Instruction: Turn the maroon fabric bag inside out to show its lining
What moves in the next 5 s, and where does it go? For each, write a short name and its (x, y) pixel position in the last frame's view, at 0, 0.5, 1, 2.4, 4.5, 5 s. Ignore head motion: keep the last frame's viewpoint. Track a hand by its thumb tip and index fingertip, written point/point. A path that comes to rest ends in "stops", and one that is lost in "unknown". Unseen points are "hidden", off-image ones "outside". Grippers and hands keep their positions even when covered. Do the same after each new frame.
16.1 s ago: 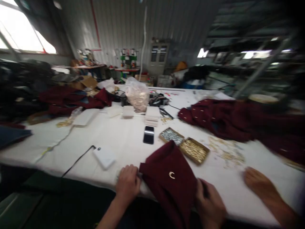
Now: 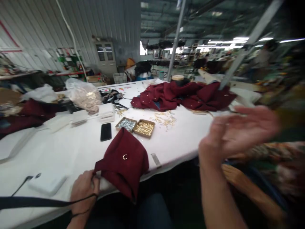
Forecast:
maroon fabric bag with blue lining: (124, 162) (124, 162) (125, 157) (143, 145) (143, 157) (144, 155)
left hand: (93, 177)/(94, 176) (91, 177)/(93, 178) (101, 174)/(101, 172) (105, 161)/(110, 162) (150, 164)/(141, 154) (136, 149)/(136, 149)
right hand: (210, 120)/(234, 107) (109, 200)/(115, 158) (108, 176)/(119, 161) (163, 149)/(163, 152) unknown

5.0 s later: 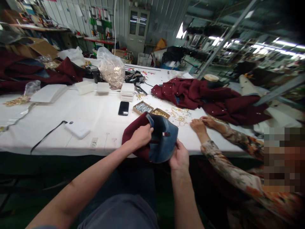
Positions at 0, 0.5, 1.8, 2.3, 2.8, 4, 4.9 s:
maroon fabric bag with blue lining: (152, 138) (152, 133) (149, 133) (146, 136) (147, 137) (150, 137) (147, 131)
left hand: (153, 130)/(151, 130) (125, 122)/(131, 121) (145, 135)/(143, 141) (139, 145)/(136, 145) (139, 140)/(138, 128) (146, 139)/(147, 134) (125, 129)/(125, 131)

